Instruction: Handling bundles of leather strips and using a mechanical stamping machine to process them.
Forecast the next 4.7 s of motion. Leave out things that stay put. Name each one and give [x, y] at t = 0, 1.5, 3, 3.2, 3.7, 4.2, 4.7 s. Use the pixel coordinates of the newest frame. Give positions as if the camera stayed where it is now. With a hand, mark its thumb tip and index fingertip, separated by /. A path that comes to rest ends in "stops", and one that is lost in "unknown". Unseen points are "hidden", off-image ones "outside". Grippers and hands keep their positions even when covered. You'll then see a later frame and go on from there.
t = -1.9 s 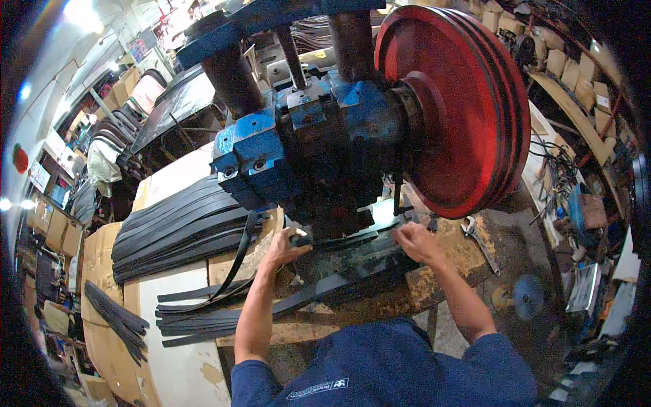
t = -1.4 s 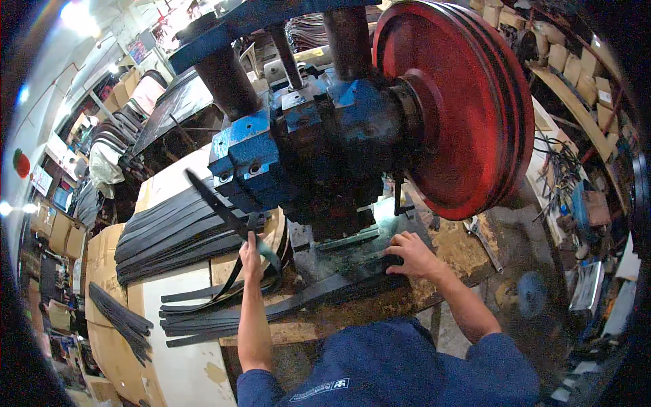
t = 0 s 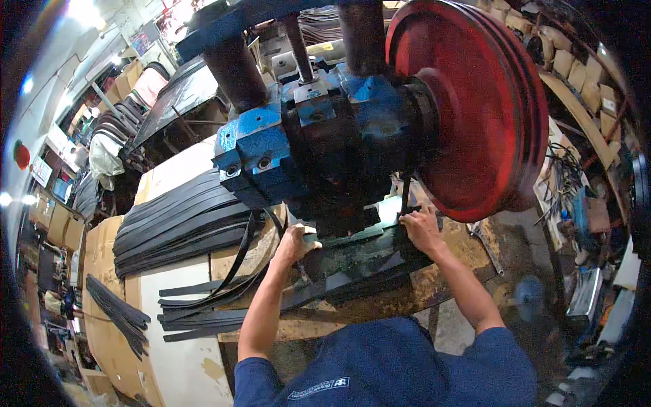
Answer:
black leather strip: [308, 239] [307, 237] [279, 246] [278, 231] [278, 231] hidden hidden
black leather strip: hidden hidden hidden [310, 290] [302, 258] [299, 241] [305, 240]
left hand: [319, 244]/[311, 232] [317, 244]/[309, 230] [262, 237]/[253, 233] [309, 257]/[302, 245] [312, 264]/[307, 250] [305, 248]/[302, 237] [312, 246]/[307, 234]
right hand: [404, 222]/[400, 220] [399, 236]/[404, 244] [400, 267]/[397, 248] [393, 264]/[393, 246] [400, 233]/[399, 222] [399, 220]/[396, 219] [402, 224]/[402, 218]

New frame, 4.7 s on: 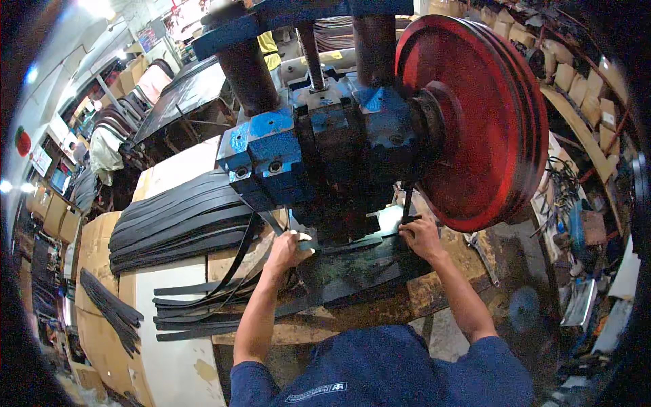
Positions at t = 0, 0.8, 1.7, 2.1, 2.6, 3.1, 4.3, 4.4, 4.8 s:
black leather strip: [304, 245] [305, 244] [250, 256] [269, 236] hidden hidden hidden hidden hidden
black leather strip: hidden hidden hidden hidden [320, 276] [300, 246] [301, 245] [294, 245] [262, 237]
left hand: [311, 252]/[307, 240] [313, 253]/[308, 240] [232, 237]/[243, 235] [275, 243]/[267, 241] [319, 284]/[314, 272] [306, 255]/[303, 240] [307, 251]/[300, 238] [305, 252]/[295, 240] [258, 242]/[256, 240]
right hand: [401, 233]/[401, 228] [410, 223]/[403, 220] [390, 285]/[391, 264] [391, 277]/[389, 260] [390, 254]/[390, 238] [396, 230]/[393, 224] [403, 234]/[395, 247] [400, 242]/[397, 249] [406, 239]/[402, 247]

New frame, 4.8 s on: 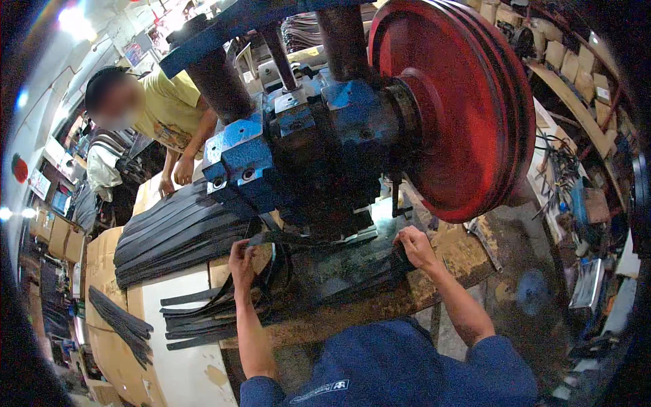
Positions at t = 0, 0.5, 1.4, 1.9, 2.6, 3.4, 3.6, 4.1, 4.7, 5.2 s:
black leather strip: [258, 240] [272, 267] hidden hidden hidden hidden hidden hidden hidden hidden
black leather strip: hidden hidden [295, 247] [301, 245] [301, 245] [254, 265] [267, 255] hidden hidden hidden
black leather strip: hidden hidden hidden hidden hidden hidden hidden [304, 267] [299, 245] [303, 245]
left hand: [254, 246]/[252, 244] [253, 249]/[264, 259] [305, 251]/[298, 241] [308, 251]/[305, 238] [309, 251]/[303, 239] [236, 246]/[248, 246] [256, 241]/[249, 242] [315, 271]/[308, 259] [308, 251]/[301, 239] [310, 250]/[304, 238]
right hand: [402, 232]/[399, 239] [391, 274]/[387, 255] [390, 226]/[386, 219] [394, 223]/[393, 219] [414, 209]/[399, 214] [394, 270]/[390, 254] [391, 269]/[386, 253] [391, 238]/[391, 222] [392, 223]/[390, 218] [366, 250]/[371, 229]

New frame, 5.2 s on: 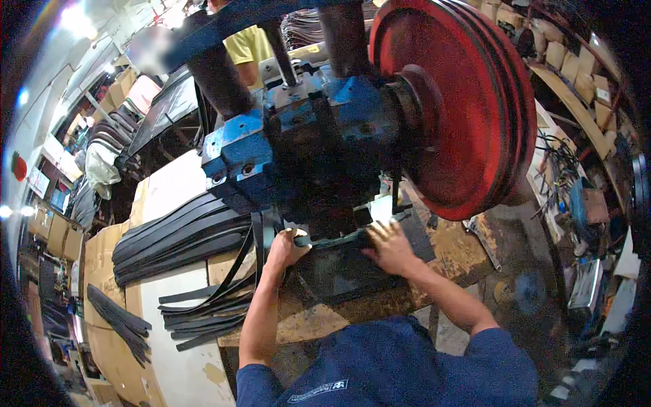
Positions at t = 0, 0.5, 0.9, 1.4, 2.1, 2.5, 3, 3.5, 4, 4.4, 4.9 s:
black leather strip: [302, 242] [302, 241] [301, 241] [297, 237] [268, 252] hidden hidden hidden hidden hidden hidden
bundle of black leather strips: hidden hidden hidden hidden hidden [258, 304] [275, 286] [280, 304] [277, 332] [284, 331] [276, 332]
left hand: [309, 248]/[303, 236] [308, 248]/[302, 236] [309, 247]/[303, 234] [305, 248]/[300, 235] [251, 236]/[255, 239] [298, 263]/[287, 254] [272, 256]/[263, 256] [280, 305]/[279, 291] [286, 352]/[286, 325] [274, 281]/[298, 287] [264, 280]/[293, 281]
right hand: [366, 248]/[370, 227] [365, 245]/[371, 224] [419, 211]/[404, 188] [404, 218]/[395, 239] [385, 254]/[394, 245] [379, 265]/[384, 253] [380, 254]/[387, 249] [292, 309]/[300, 301] [262, 295]/[295, 268] [285, 302]/[298, 284] [284, 297]/[295, 284]

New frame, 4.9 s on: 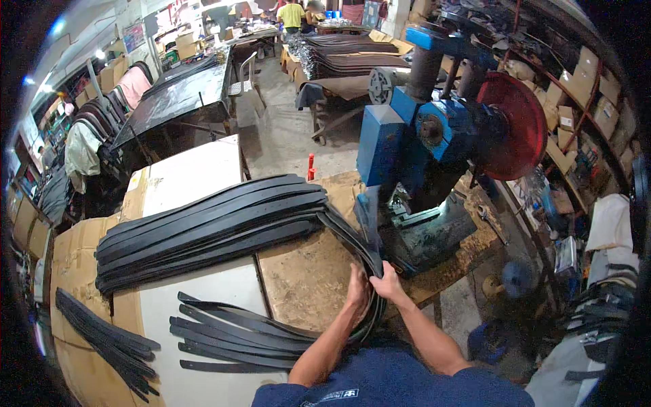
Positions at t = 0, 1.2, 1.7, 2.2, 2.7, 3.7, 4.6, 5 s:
bundle of black leather strips: [372, 310] [394, 328] [440, 314] [467, 341] outside outside [148, 158] [91, 164]
left hand: [353, 260]/[373, 261] [272, 224]/[304, 203] [325, 181]/[336, 166] [419, 173]/[354, 150] [450, 248]/[386, 170] [180, 319]/[199, 167] [85, 340]/[64, 283] [74, 327]/[64, 287]
right hand: [371, 276]/[376, 264] [344, 274]/[342, 240] [360, 268]/[355, 230] [367, 249]/[367, 202] [441, 156]/[421, 134] unknown

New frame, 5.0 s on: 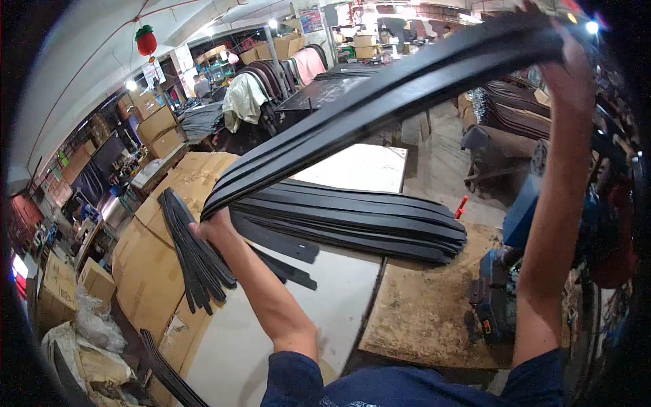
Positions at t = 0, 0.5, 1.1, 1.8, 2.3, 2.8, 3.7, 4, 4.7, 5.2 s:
bundle of black leather strips: [341, 124] [298, 186] [285, 155] [307, 172] [346, 189] [340, 176] stops
black leather strip: hidden hidden hidden hidden hidden hidden hidden [343, 208] [347, 207] [312, 192]
left hand: [187, 223]/[198, 191] [226, 200]/[241, 184] [229, 169]/[243, 160] [264, 185]/[250, 183] [301, 193]/[300, 184] [307, 195]/[305, 187] [315, 213]/[317, 200] [333, 210]/[334, 199] [325, 207]/[332, 203] [279, 171]/[287, 163]
right hand: [540, 37]/[533, 23] [527, 147]/[520, 137] [483, 171]/[475, 167] [457, 203]/[451, 199] [481, 227]/[478, 227] [430, 193]/[435, 191] [404, 216]/[407, 205] [404, 214]/[409, 207] [407, 215]/[409, 210] [326, 220]/[337, 185]

